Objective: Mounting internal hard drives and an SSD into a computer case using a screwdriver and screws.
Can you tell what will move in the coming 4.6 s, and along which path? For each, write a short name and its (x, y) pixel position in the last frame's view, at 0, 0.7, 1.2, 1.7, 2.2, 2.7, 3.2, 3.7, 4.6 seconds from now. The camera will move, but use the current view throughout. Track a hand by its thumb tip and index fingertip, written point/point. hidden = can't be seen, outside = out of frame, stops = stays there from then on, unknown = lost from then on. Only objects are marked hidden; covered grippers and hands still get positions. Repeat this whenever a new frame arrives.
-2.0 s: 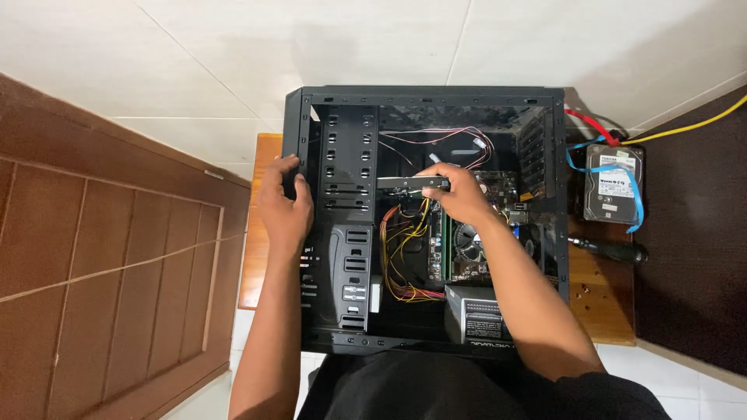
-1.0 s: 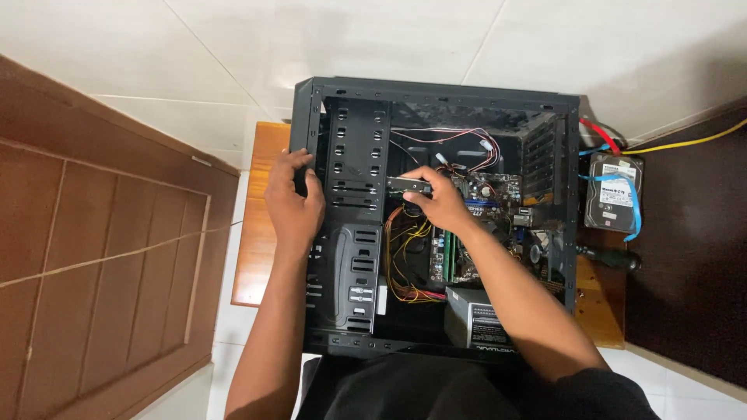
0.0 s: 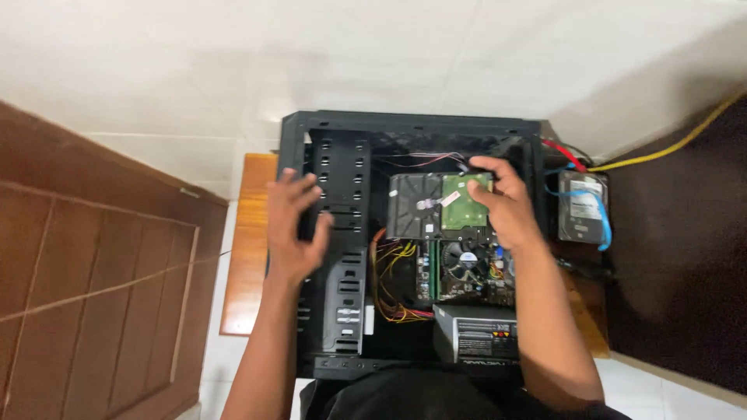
hard drive with green circuit board: (440, 204) (387, 205) (415, 200) (411, 206) (399, 208) (384, 205) (386, 201) (379, 203) hidden
left hand: (329, 213)/(324, 192) (354, 214)/(355, 207) (352, 209)/(347, 187) (322, 206)/(287, 176) (322, 204)/(287, 175) (311, 214)/(290, 176) (316, 214)/(305, 177) (327, 225)/(296, 186) (402, 250)/(395, 204)
right hand: (474, 188)/(479, 164) (429, 242)/(423, 189) (439, 205)/(449, 194) (428, 215)/(436, 205) (410, 218)/(421, 209) (381, 212)/(385, 205) (384, 205)/(384, 199) (382, 210)/(386, 205) (388, 210)/(382, 200)

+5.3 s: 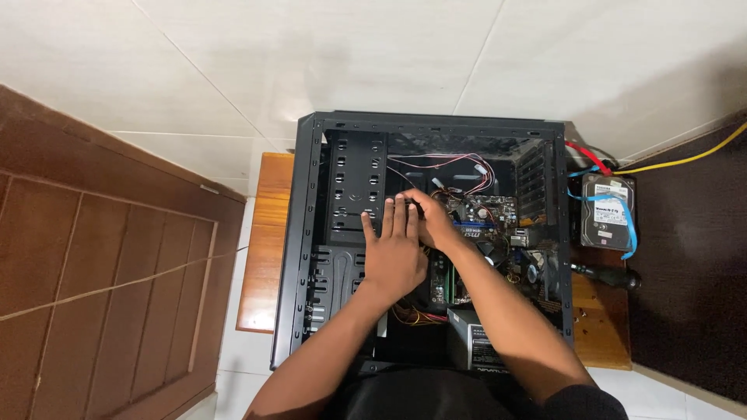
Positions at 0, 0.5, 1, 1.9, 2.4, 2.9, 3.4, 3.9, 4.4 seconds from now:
green-handled screwdriver: (598, 273) (598, 273) (598, 273) (613, 293) (586, 312) (627, 298) (514, 237) (477, 243) (445, 244)
left hand: (418, 252)/(410, 208) (416, 254)/(409, 210) (416, 257)/(408, 210) (415, 257)/(408, 214) (414, 255)/(407, 213) (412, 257)/(406, 215) (430, 265)/(447, 236) (441, 265)/(445, 257) (407, 215)/(403, 212)
right hand: (400, 219)/(396, 200) (452, 209)/(440, 192) (643, 255)/(640, 241) (612, 322)/(627, 293) (571, 320)/(585, 326) (584, 300)/(599, 312) (473, 249)/(491, 250) (447, 256)/(463, 254) (440, 254)/(439, 255)

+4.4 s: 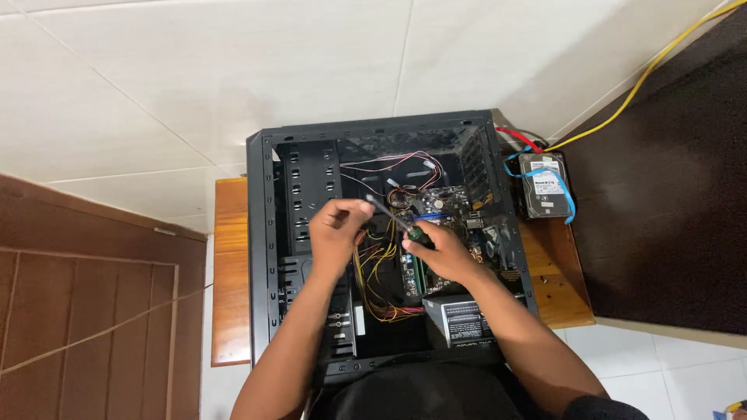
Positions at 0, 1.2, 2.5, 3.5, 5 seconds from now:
green-handled screwdriver: (411, 231) (411, 234) (422, 202) (430, 193) (435, 198)
small silver screw: hidden (366, 205) (345, 197) (354, 183) (360, 190)
left hand: (369, 207)/(365, 205) (363, 208)/(367, 197) (339, 197)/(345, 191) (391, 253)/(390, 208) (395, 247)/(385, 215)
right hand: (408, 241)/(407, 242) (410, 245)/(409, 234) (470, 201)/(458, 191) (486, 193)/(470, 189) (488, 198)/(479, 189)

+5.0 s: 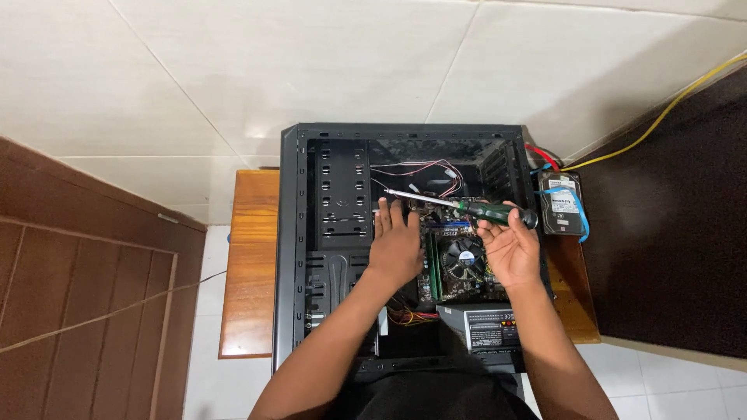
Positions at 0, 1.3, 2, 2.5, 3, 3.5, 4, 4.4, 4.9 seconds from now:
green-handled screwdriver: (465, 207) (440, 201) (440, 200) (439, 201) (431, 197) (405, 189) (378, 180) (370, 168) (375, 166)
small silver screw: (386, 191) (363, 198) (364, 198) (364, 198) (358, 202) (354, 204) stops
left hand: (417, 251)/(410, 219) (418, 250)/(400, 212) stops
right hand: (516, 211)/(506, 202) (487, 201)/(484, 187) (489, 203)/(484, 190) (485, 201)/(484, 185) (470, 196)/(472, 178) (417, 201)/(419, 167) (397, 180)/(376, 168) (372, 167)/(361, 136) (365, 170)/(377, 151)

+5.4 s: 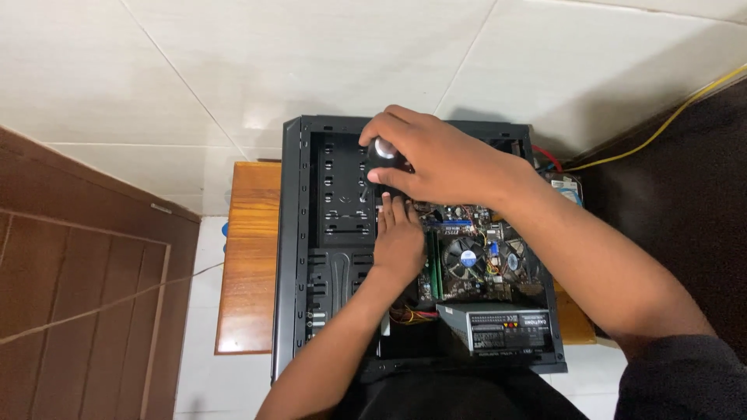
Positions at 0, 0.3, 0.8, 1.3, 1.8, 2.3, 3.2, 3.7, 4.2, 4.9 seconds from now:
left hand: (417, 246)/(404, 203) (411, 218)/(406, 194) (401, 212)/(397, 206) (400, 215)/(397, 210) (400, 211)/(397, 210) (400, 214)/(400, 209) (400, 213)/(401, 212) (400, 215)/(402, 212) (402, 215)/(404, 210) (395, 222)/(405, 209)
right hand: (374, 173)/(376, 143) (377, 169)/(376, 139) (389, 168)/(384, 139) (386, 164)/(374, 133) (408, 166)/(374, 146) (409, 170)/(380, 135) (408, 157)/(375, 133) (417, 153)/(383, 121) (386, 163)/(401, 130) (409, 154)/(389, 126)

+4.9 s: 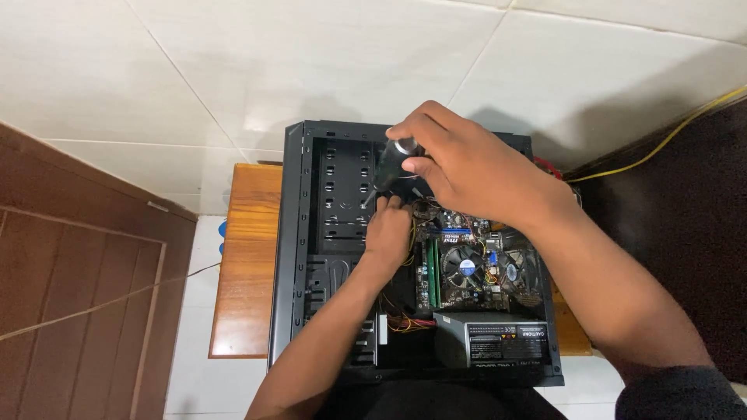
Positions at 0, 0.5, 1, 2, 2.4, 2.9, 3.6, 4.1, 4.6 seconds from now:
small silver screw: (363, 207) (363, 207) (364, 206) (377, 206) stops
right hand: (413, 165)/(394, 137) (418, 169)/(394, 141) (398, 173)/(406, 142) (380, 177)/(398, 138) (401, 170)/(385, 153) (381, 170)/(396, 136) (392, 172)/(388, 151) (374, 167)/(410, 143) (392, 176)/(399, 148)

